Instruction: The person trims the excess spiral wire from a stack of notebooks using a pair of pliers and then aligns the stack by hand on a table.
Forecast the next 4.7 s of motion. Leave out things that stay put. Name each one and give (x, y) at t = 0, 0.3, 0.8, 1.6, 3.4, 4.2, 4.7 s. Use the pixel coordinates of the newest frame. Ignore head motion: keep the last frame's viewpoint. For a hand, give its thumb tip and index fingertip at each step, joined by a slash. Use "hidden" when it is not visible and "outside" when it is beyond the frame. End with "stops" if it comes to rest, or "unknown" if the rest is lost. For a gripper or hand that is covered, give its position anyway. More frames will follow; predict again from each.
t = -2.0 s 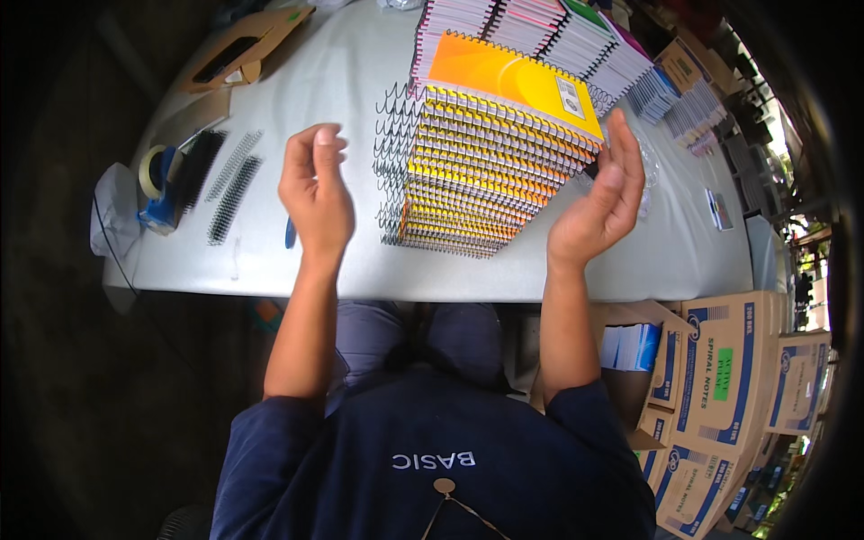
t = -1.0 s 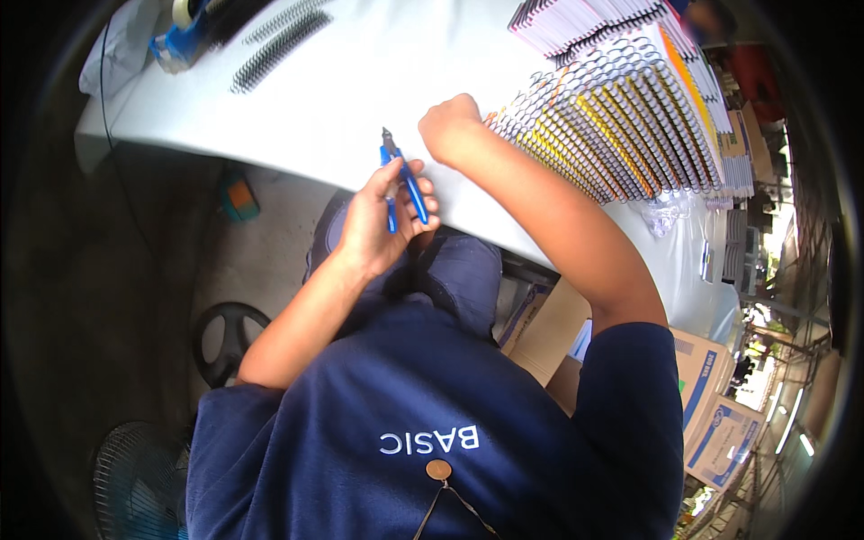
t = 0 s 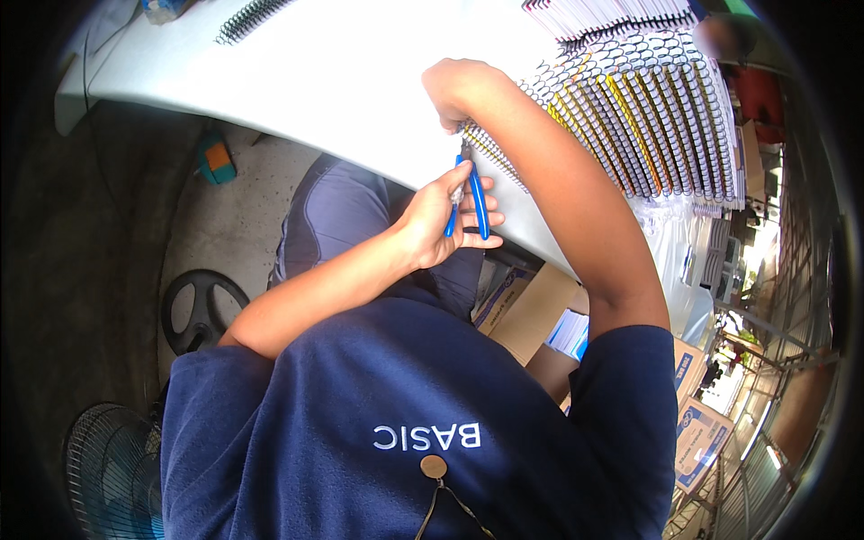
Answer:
blue-handled cutting pliers: (468, 185) (467, 180) (468, 179) (469, 182) (498, 184) (497, 180) (513, 182)
left hand: (463, 162)/(489, 186) (460, 152)/(489, 179) (460, 149)/(485, 182) (464, 155)/(484, 189) (488, 155)/(509, 187) (488, 150)/(511, 187) (500, 150)/(523, 187)
right hand: (457, 127)/(455, 109) (460, 126)/(457, 109) (459, 122)/(458, 112) (465, 119)/(458, 112) (494, 112)/(474, 111) (500, 107)/(506, 104) (504, 106)/(509, 105)

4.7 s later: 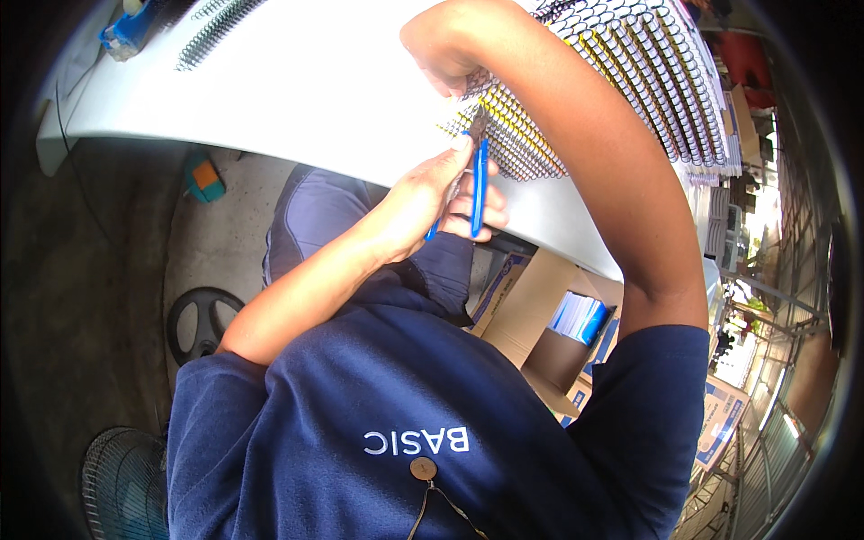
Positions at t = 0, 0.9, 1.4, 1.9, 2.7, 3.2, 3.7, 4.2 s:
blue-handled cutting pliers: (478, 167) (481, 156) (493, 157) (493, 152) (518, 154) (522, 139) stops
bunch of black spiral wire offcuts: hidden hidden hidden hidden (508, 58) (518, 44) (527, 46) (528, 45)
left hand: (460, 136)/(493, 171) (461, 123)/(505, 162) (477, 124)/(513, 162) (467, 114)/(517, 160) (501, 119)/(543, 164) (503, 105)/(548, 149) (502, 105)/(540, 150) (505, 102)/(541, 150)
right hand: (467, 90)/(472, 88) (490, 74)/(496, 67) (487, 77)/(496, 67) (484, 76)/(483, 64) (476, 70)/(473, 59) (485, 66)/(479, 57) (489, 60)/(478, 52) (489, 54)/(477, 48)

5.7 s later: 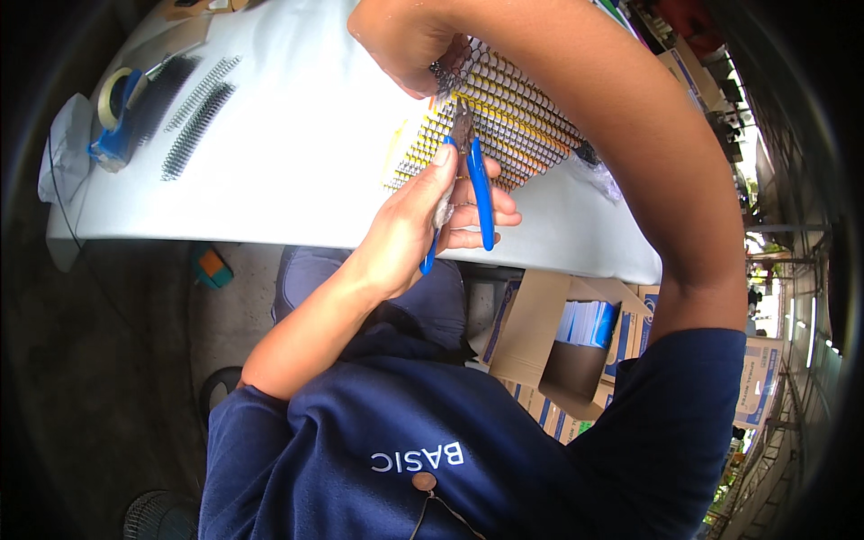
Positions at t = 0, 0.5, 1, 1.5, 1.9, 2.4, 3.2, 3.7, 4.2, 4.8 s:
blue-handled cutting pliers: (462, 170) (458, 164) (438, 171) (452, 156) (453, 169) (454, 164) (457, 165) (477, 156) (469, 135) (491, 134)
bunch of black spiral wire offcuts: (445, 66) (452, 71) (434, 71) (438, 65) (438, 76) (385, 60) (411, 62) (430, 64) (408, 54) (408, 46)
left hand: (438, 141)/(497, 168) (432, 135)/(490, 164) (408, 137)/(473, 166) (427, 126)/(488, 155) (429, 142)/(491, 170) (431, 123)/(491, 164) (426, 128)/(500, 159) (438, 115)/(530, 159) (422, 94)/(507, 134) (460, 79)/(540, 121)
right hand: (414, 90)/(400, 89) (416, 88)/(401, 89) (401, 87)/(384, 89) (413, 80)/(392, 84) (428, 79)/(404, 83) (436, 79)/(413, 82) (438, 73)/(407, 76) (436, 63)/(405, 64) (410, 62)/(386, 55) (393, 66)/(379, 49)

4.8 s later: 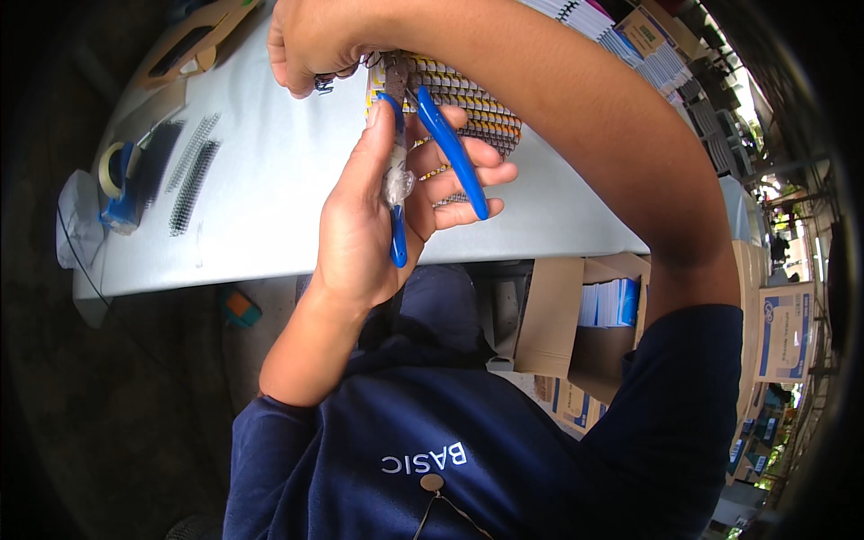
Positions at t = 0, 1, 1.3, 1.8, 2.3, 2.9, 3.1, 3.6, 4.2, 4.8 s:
blue-handled cutting pliers: (409, 138) (255, 227) (250, 230) (246, 232) (272, 187) (363, 135) (388, 130) (380, 149) (376, 161) (380, 158)
bunch of black spiral wire offcuts: (332, 78) (596, 81) hidden hidden hidden hidden hidden hidden hidden hidden
left hand: (362, 99)/(459, 110) (242, 221)/(259, 213) (236, 226)/(253, 215) (228, 230)/(251, 215) (248, 186)/(293, 162) (289, 123)/(412, 112) (330, 104)/(434, 110) (328, 128)/(425, 134) (343, 135)/(408, 141) (360, 143)/(404, 148)
right hand: (321, 101)/(310, 88) (586, 70)/(589, 65) (565, 104)/(568, 102) (665, 336)/(563, 276) outside (437, 122)/(422, 81) (446, 51)/(447, 35) (442, 76)/(447, 40) (444, 86)/(446, 37) (448, 91)/(448, 32)

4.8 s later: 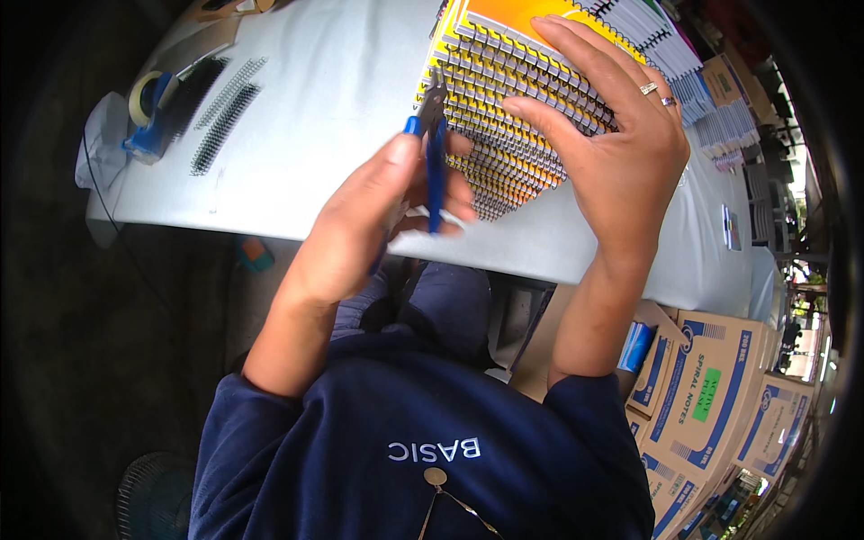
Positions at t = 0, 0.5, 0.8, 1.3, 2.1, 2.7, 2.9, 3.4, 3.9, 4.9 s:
blue-handled cutting pliers: (425, 151) (410, 164) (406, 145) (416, 163) (399, 159) (400, 170) (420, 187) (418, 184) (418, 185) (409, 194)
left hand: (405, 130)/(455, 145) (373, 133)/(460, 155) (416, 153)/(408, 147) (398, 159)/(444, 167) (414, 166)/(402, 157) (411, 174)/(410, 164) (391, 164)/(461, 181) (388, 162)/(455, 182) (394, 160)/(452, 185) (390, 171)/(434, 188)
right hand: (523, 93)/(541, 24) (531, 112)/(558, 39) (523, 117)/(552, 40) (522, 122)/(555, 35) (526, 126)/(554, 35) (531, 121)/(559, 35) (519, 132)/(554, 29) (533, 135)/(567, 39) (543, 149)/(579, 47) (566, 154)/(587, 57)

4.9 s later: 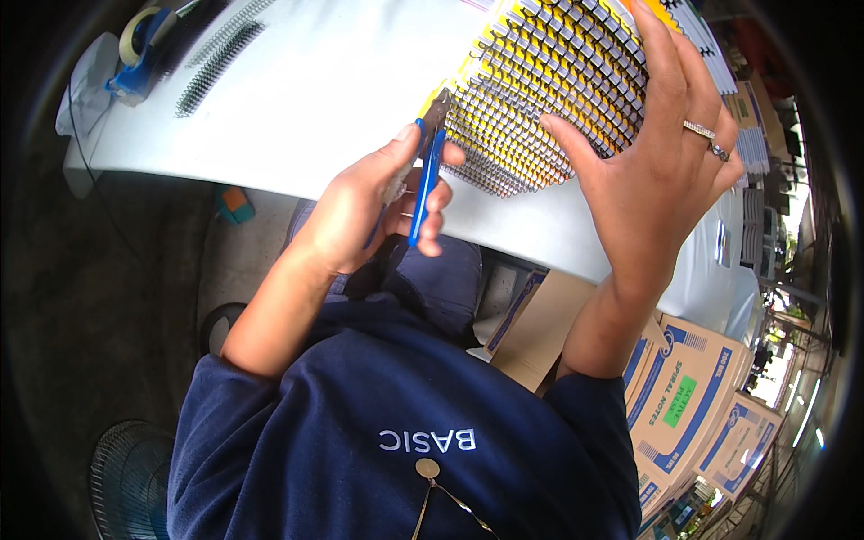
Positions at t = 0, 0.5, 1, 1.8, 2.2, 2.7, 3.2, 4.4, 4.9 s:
blue-handled cutting pliers: (425, 155) (421, 146) (423, 148) (414, 156) (411, 159) (412, 163) (410, 166) (405, 169) (401, 174)
left hand: (409, 127)/(452, 153) (422, 144)/(434, 160) (422, 150)/(439, 167) (413, 157)/(417, 165) (418, 162)/(409, 171) (412, 168)/(418, 180) (414, 169)/(410, 184) (410, 176)/(395, 186) (409, 174)/(402, 197)
right hand: (602, 144)/(654, 54) (598, 140)/(654, 48) (587, 130)/(652, 34) (575, 124)/(636, 20) (540, 114)/(616, 4) (547, 112)/(626, 12) (547, 110)/(623, 6) (594, 110)/(649, 29) (602, 123)/(644, 31)

